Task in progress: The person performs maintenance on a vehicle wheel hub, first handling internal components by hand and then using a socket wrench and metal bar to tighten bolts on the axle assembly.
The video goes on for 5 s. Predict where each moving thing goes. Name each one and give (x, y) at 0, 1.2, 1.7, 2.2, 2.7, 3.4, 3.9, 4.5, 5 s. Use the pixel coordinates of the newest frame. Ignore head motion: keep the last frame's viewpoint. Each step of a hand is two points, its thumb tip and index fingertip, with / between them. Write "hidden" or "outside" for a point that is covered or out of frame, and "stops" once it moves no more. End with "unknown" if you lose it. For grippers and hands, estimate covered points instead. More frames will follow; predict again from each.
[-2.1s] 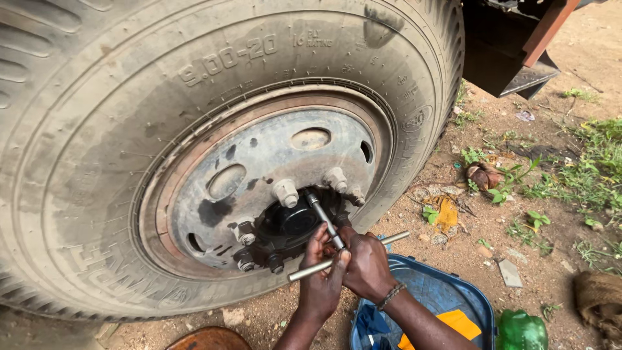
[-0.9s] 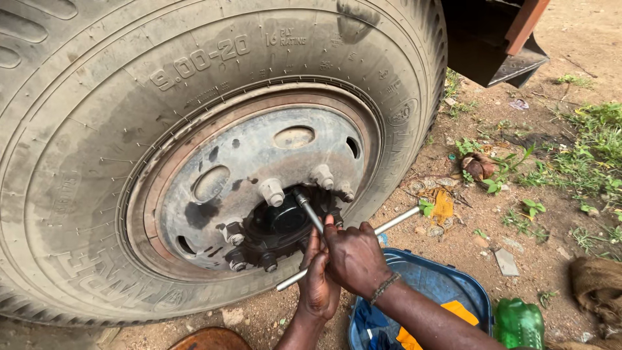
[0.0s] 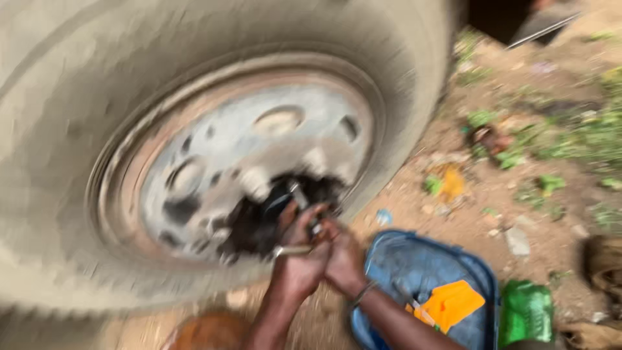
metal T-handle socket wrench: (313, 226) (316, 225) (323, 229) (323, 249) (323, 249) (315, 249) (318, 249) (311, 244) (312, 244)
left hand: (325, 235)/(320, 210) (322, 243)/(309, 214) (326, 241)/(328, 224) (302, 271)/(289, 231) (287, 225)/(285, 213) (288, 225)/(286, 220) (292, 227)/(291, 218) stops
right hand: (305, 247)/(315, 231) (323, 241)/(325, 238) (316, 252)/(322, 234) (324, 261)/(326, 255) (321, 258)/(325, 254) (317, 256)/(315, 256) (316, 255)/(318, 254) (302, 250)/(307, 256) (319, 250)/(321, 259)

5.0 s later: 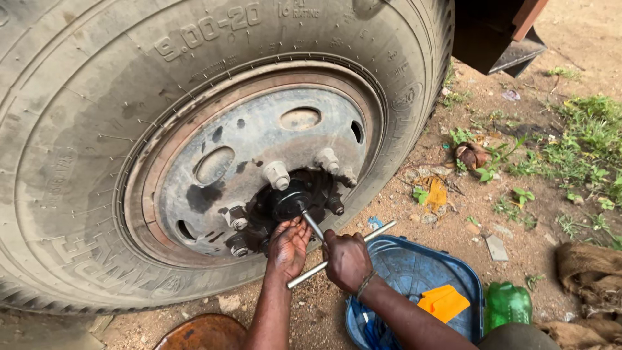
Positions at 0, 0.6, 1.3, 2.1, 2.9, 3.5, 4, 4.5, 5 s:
metal T-handle socket wrench: (322, 238) (322, 236) (325, 237) (324, 241) (323, 248) (314, 242) (306, 242) (308, 249) (301, 243)
left hand: (298, 225)/(297, 216) (327, 254)/(319, 223) (313, 242)/(308, 221) (336, 254)/(319, 230) (343, 256)/(324, 245) (325, 244)/(318, 229) (319, 253)/(290, 236) (238, 251)/(225, 241) (224, 255)/(224, 246)
right hand: (329, 245)/(330, 254) (317, 254)/(317, 247) (333, 243)/(329, 241) (322, 259)/(331, 246) (319, 260)/(324, 255) (316, 255)/(320, 247) (305, 246)/(306, 248) (311, 257)/(311, 255) (315, 248)/(313, 259)

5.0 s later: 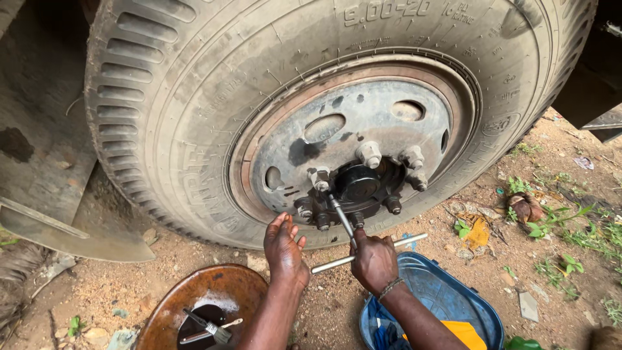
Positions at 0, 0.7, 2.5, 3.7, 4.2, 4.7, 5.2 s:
metal T-handle socket wrench: (350, 232) (354, 236) (349, 242) (352, 235) (353, 235) (357, 239) (362, 256)
left hand: (288, 217)/(286, 211) (274, 215)/(277, 208) (248, 206)/(257, 201) (264, 205)/(267, 199) (261, 203)/(266, 199) stops
right hand: (361, 241)/(357, 250) (354, 243)/(354, 245) (352, 231)/(343, 238) (348, 239)/(345, 237) (346, 239)/(346, 245) (361, 234)/(351, 243) (368, 241)/(356, 252)

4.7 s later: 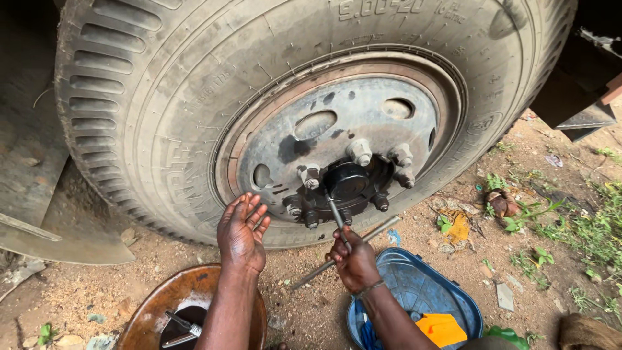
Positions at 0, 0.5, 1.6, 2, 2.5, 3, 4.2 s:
metal T-handle socket wrench: (343, 233) (348, 250) (343, 234) (339, 230) (340, 234) (338, 231) (334, 229)
left hand: (244, 199)/(249, 194) (243, 198)/(248, 192) (251, 196)/(256, 192) (254, 197)/(259, 192) (307, 242)/(300, 206) (309, 248)/(316, 249) (342, 247)/(329, 219)
right hand: (346, 228)/(337, 237) (354, 235)/(342, 246) (339, 238)/(344, 240) (329, 243)/(335, 249) (337, 243)/(341, 245) (342, 239)/(341, 245) (332, 250)/(337, 244)

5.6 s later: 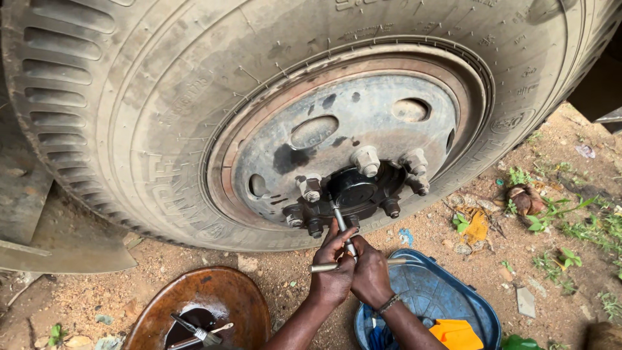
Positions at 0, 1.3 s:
left hand: (350, 259)/(354, 231) (341, 257)/(333, 224)

